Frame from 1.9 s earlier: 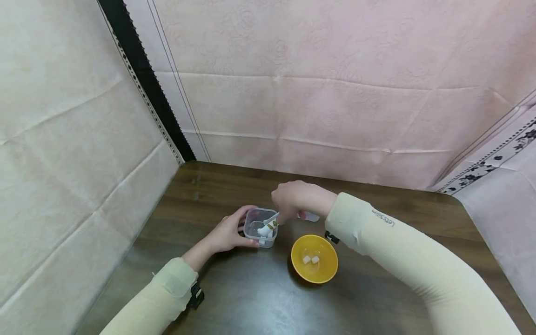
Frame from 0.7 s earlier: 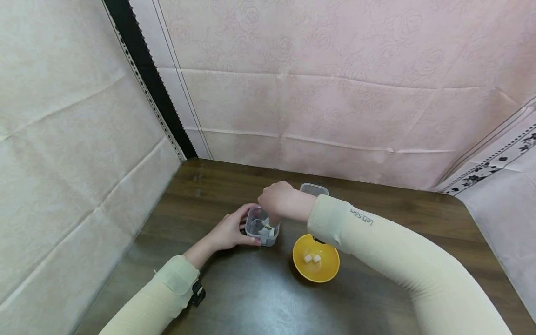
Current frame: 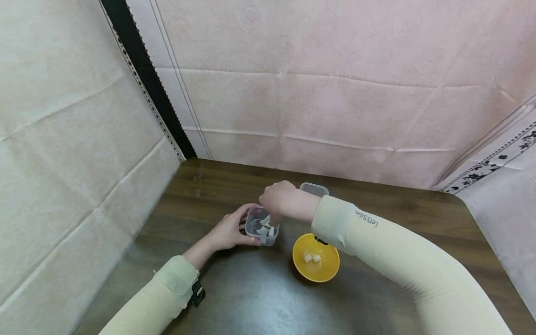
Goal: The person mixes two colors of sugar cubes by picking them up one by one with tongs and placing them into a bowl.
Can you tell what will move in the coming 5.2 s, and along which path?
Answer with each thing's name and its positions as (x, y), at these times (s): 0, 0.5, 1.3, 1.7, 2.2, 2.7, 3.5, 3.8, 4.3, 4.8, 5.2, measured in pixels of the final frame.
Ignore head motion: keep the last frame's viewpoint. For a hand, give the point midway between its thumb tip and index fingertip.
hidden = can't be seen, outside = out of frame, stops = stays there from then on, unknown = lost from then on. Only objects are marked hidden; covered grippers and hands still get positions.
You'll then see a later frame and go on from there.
white tongs with leaf pattern: (266, 221) (267, 223) (268, 221) (274, 217) (285, 211) (304, 216) (328, 236) (326, 245) (322, 254) (321, 252) (319, 234)
white sugar cube: (263, 231) (263, 232) (263, 229) (266, 224) (271, 218) (288, 223) (311, 240) (309, 249) (307, 260) (308, 262) (313, 267)
right hand: (271, 217) (270, 217) (272, 216) (281, 212) (298, 212) (321, 216) (345, 239) (341, 248) (334, 256) (334, 254) (336, 238)

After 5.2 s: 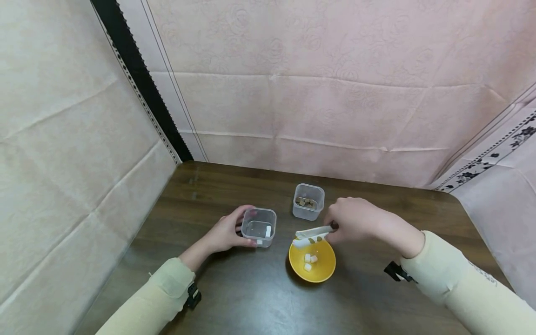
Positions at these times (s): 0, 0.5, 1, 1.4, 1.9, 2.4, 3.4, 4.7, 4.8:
white tongs with leaf pattern: (314, 234) (297, 221) (277, 220) (273, 223) (268, 227) (267, 228) (264, 225) (267, 220) (270, 218)
white sugar cube: (260, 242) (260, 242) (260, 242) (260, 242) (260, 242) (260, 242) (258, 235) (258, 228) (260, 225)
right hand: (330, 237) (314, 223) (293, 219) (285, 221) (278, 223) (274, 223) (270, 219) (278, 217) (282, 216)

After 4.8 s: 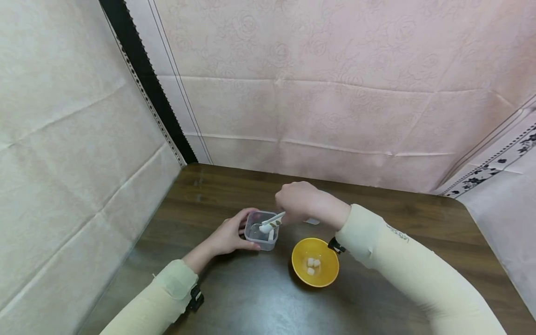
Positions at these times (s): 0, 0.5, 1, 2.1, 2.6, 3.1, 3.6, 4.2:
white tongs with leaf pattern: (274, 221) (292, 218) (315, 224) (333, 242) (328, 247) (318, 250) (317, 250) (309, 230)
white sugar cube: (264, 228) (280, 224) (300, 230) (317, 246) (312, 252) (303, 257) (308, 267) (308, 267)
right hand: (286, 219) (308, 217) (333, 225) (349, 244) (341, 249) (331, 252) (331, 252) (325, 233)

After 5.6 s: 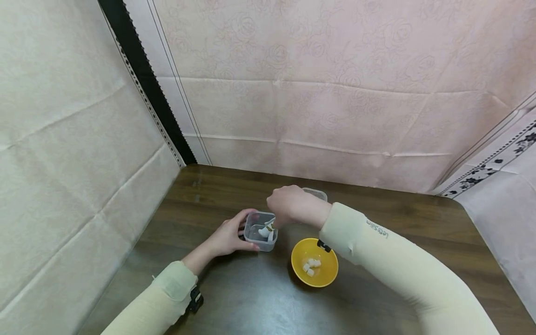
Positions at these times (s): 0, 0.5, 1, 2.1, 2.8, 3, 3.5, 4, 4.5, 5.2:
white tongs with leaf pattern: (270, 224) (267, 226) (266, 229) (263, 230) (264, 232) (264, 231) (269, 222) (285, 221) (305, 222) (327, 234)
white sugar cube: (271, 234) (271, 234) (271, 234) (262, 236) (262, 237) (261, 236) (260, 229) (270, 225) (289, 227) (310, 237)
right hand: (276, 221) (271, 221) (269, 223) (266, 224) (267, 225) (267, 226) (277, 221) (302, 221) (325, 223) (345, 237)

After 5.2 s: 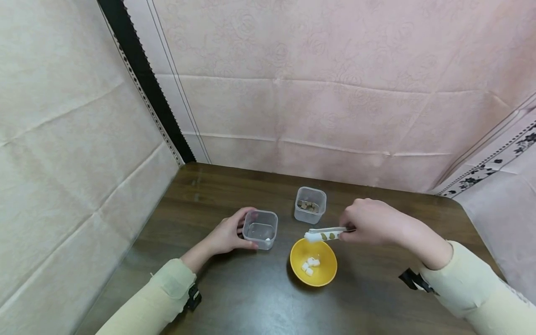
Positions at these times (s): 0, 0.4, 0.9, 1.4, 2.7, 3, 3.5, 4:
white tongs with leaf pattern: (327, 234) (324, 244) (316, 248) (318, 243) (272, 222) (270, 224) (266, 230) (266, 234)
white sugar cube: (310, 236) (308, 248) (302, 254) (304, 261) stops
right hand: (344, 237) (340, 248) (331, 249) (332, 247) (287, 220) (282, 221) (272, 223) (268, 226)

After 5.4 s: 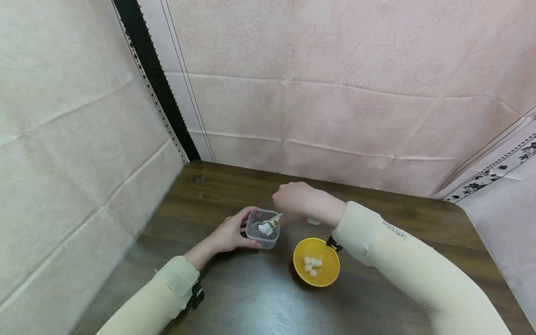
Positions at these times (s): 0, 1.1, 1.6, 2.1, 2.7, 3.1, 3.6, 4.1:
white tongs with leaf pattern: (273, 221) (305, 223) (321, 236) (325, 241) (323, 244) (324, 245) stops
white sugar cube: (267, 231) (294, 230) (308, 243) (313, 248) (313, 251) (314, 266) stops
right hand: (283, 220) (325, 222) (338, 237) (339, 244) (336, 247) (337, 248) stops

